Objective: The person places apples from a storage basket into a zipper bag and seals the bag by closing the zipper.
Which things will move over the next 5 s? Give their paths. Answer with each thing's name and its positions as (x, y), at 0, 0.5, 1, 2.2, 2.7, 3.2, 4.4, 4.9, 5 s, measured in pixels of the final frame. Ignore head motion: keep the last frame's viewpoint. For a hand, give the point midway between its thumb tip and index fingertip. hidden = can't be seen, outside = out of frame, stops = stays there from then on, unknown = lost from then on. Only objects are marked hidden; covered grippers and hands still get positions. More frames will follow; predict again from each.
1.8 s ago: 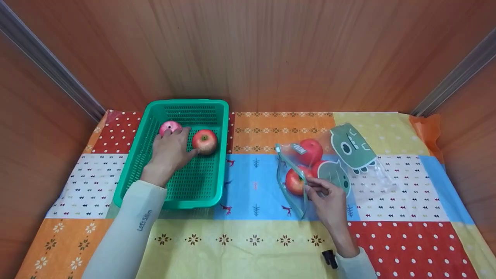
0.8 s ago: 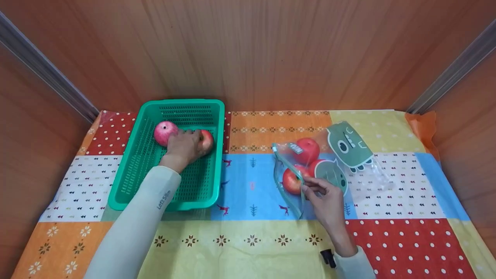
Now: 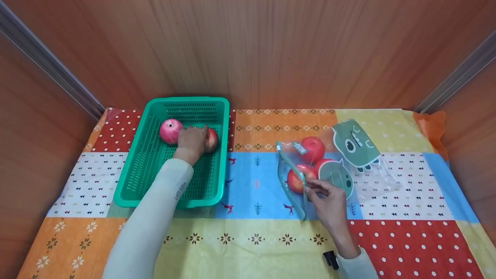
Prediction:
red-orange apple: (207, 140) (207, 141) (208, 141) (206, 147) (205, 152) (205, 157) (204, 170) (201, 165) (200, 163)
left hand: (200, 136) (200, 135) (199, 138) (198, 145) (197, 150) (197, 155) (197, 171) (196, 167) (196, 164)

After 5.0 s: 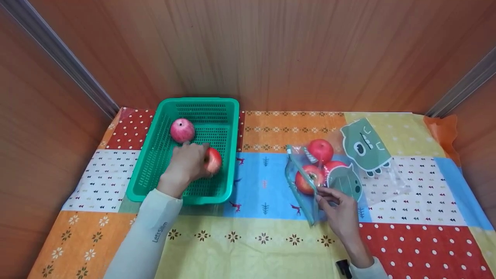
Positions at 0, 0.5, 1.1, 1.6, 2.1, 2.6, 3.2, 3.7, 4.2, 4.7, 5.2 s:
red-orange apple: (209, 162) (207, 158) (212, 158) (224, 164) (261, 183) (282, 195) (290, 195) (297, 195) (304, 195) (305, 194) (308, 193)
left hand: (205, 163) (204, 158) (209, 159) (223, 165) (259, 184) (279, 195) (289, 193) (295, 191) (303, 193) (307, 190) (310, 188)

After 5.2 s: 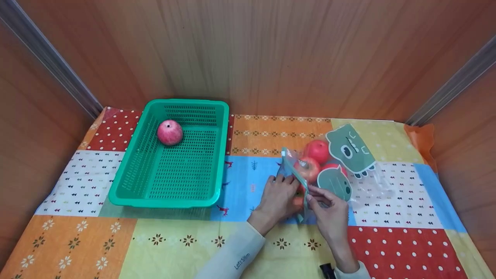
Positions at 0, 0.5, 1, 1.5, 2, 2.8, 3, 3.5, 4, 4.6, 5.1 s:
left hand: (298, 192) (300, 187) (301, 190) (298, 191) (284, 190) (267, 183) (259, 178) (229, 164) (198, 156) (179, 145) (172, 137)

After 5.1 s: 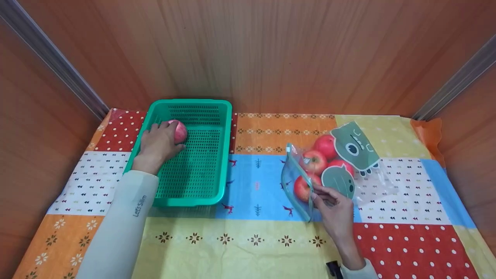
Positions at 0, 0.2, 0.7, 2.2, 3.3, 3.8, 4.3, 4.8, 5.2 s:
pink apple: (175, 132) (175, 132) (176, 131) (177, 132) (177, 144) (178, 136) (182, 135) (199, 138) (221, 149)
left hand: (176, 137) (176, 135) (177, 134) (171, 134) (172, 144) (175, 135) (179, 135) (196, 138) (220, 150)
right hand: (309, 191) (310, 191) (310, 191) (309, 190) (310, 190) (309, 189) (307, 186) (306, 181) (306, 178)

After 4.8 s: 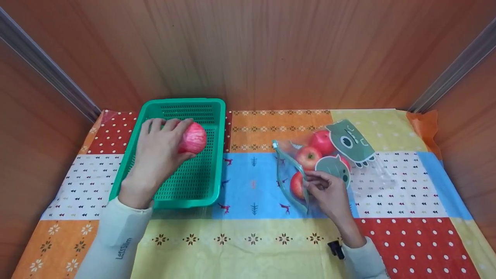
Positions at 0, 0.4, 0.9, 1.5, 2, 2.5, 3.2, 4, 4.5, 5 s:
pink apple: (191, 139) (214, 149) (242, 166) (268, 184) (278, 181) (286, 176) (293, 176) (295, 176) stops
left hand: (188, 139) (213, 150) (241, 168) (266, 183) (276, 180) (284, 174) (290, 177) (289, 170) stops

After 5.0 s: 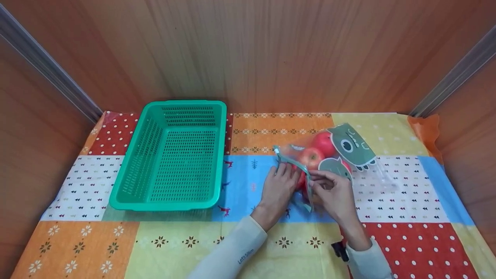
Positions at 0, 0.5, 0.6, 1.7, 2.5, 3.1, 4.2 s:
left hand: (289, 177) (291, 173) (289, 173) (273, 169) (271, 150) stops

